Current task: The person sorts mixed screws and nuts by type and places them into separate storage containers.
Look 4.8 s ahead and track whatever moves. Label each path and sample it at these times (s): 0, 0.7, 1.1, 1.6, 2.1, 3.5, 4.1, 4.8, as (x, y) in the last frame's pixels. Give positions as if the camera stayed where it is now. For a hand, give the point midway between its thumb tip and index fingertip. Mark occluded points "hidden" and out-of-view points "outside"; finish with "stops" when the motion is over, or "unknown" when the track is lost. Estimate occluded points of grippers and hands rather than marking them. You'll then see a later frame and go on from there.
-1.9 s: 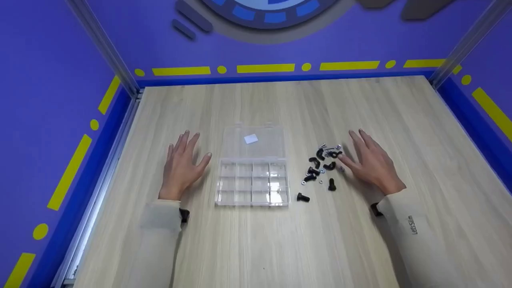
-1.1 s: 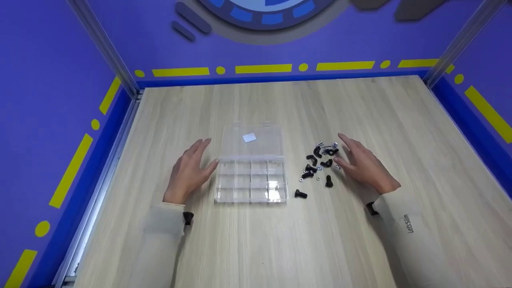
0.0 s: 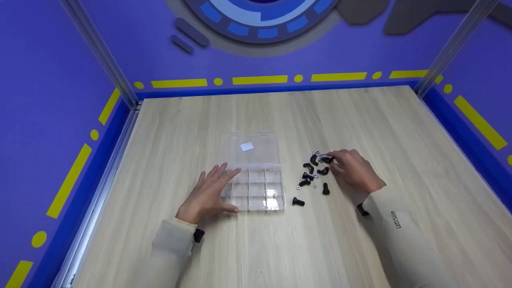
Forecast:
clear plastic compartment box: (252, 173) (254, 164) (255, 161) (253, 161) stops
black wing nut: (326, 160) (328, 159) (329, 157) (325, 148) (298, 148) (237, 157) (230, 161) (226, 163)
left hand: (241, 192) (246, 183) (245, 179) (237, 177) (237, 176) stops
right hand: (331, 162) (333, 162) (335, 160) (332, 151) (302, 150) (242, 162) (236, 166) (232, 172)

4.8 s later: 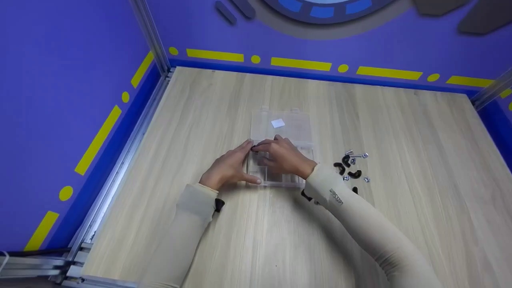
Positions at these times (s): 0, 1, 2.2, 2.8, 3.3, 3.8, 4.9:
right hand: (259, 159) (264, 155) (336, 156) (348, 163) (350, 164) (352, 164) (351, 159)

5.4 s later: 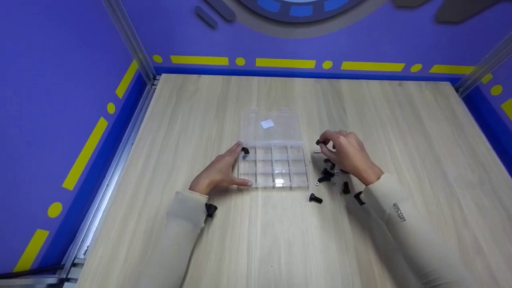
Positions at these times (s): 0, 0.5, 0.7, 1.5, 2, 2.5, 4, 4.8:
black wing nut: (320, 142) (291, 140) (277, 141) (250, 148) (246, 146) stops
right hand: (323, 147) (294, 145) (281, 146) (254, 153) (251, 152) (250, 158) (256, 155) (318, 155)

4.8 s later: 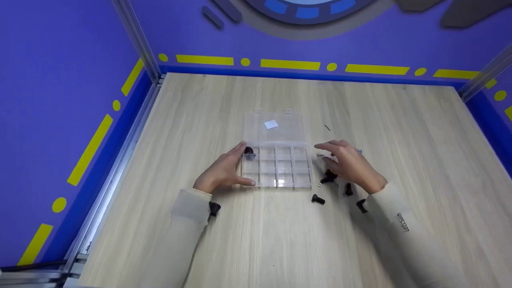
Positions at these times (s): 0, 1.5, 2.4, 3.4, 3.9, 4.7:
black wing nut: hidden (349, 169) (351, 169) (340, 156) (324, 151) (291, 139)
right hand: (322, 156) (349, 175) (349, 176) (336, 160) (321, 156) (289, 145)

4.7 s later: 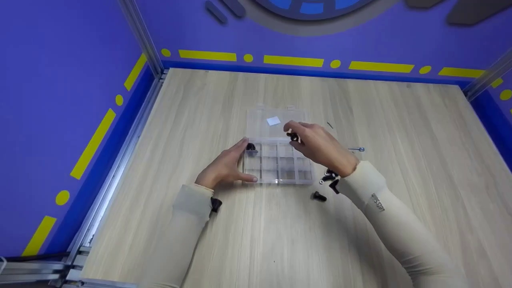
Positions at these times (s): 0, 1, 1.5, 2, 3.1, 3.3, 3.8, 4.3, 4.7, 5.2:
black wing nut: (293, 136) (266, 142) (260, 141) (256, 143) (257, 146) stops
right hand: (291, 142) (264, 147) (261, 147) (260, 151) (260, 153) (260, 154) (261, 156) (265, 148) (288, 142) (319, 150)

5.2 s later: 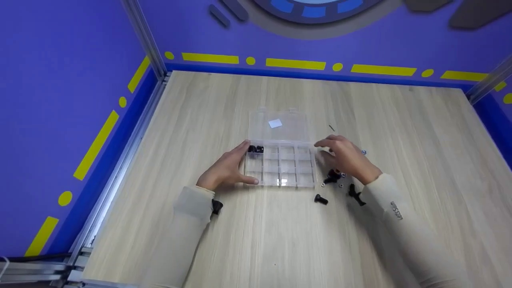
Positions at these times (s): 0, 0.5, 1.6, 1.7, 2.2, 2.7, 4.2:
black wing nut: (338, 161) (339, 159) (353, 162) (353, 162) (354, 162) (352, 162) (322, 139)
right hand: (321, 153) (339, 162) (348, 168) (349, 168) (348, 167) (348, 169) (326, 147)

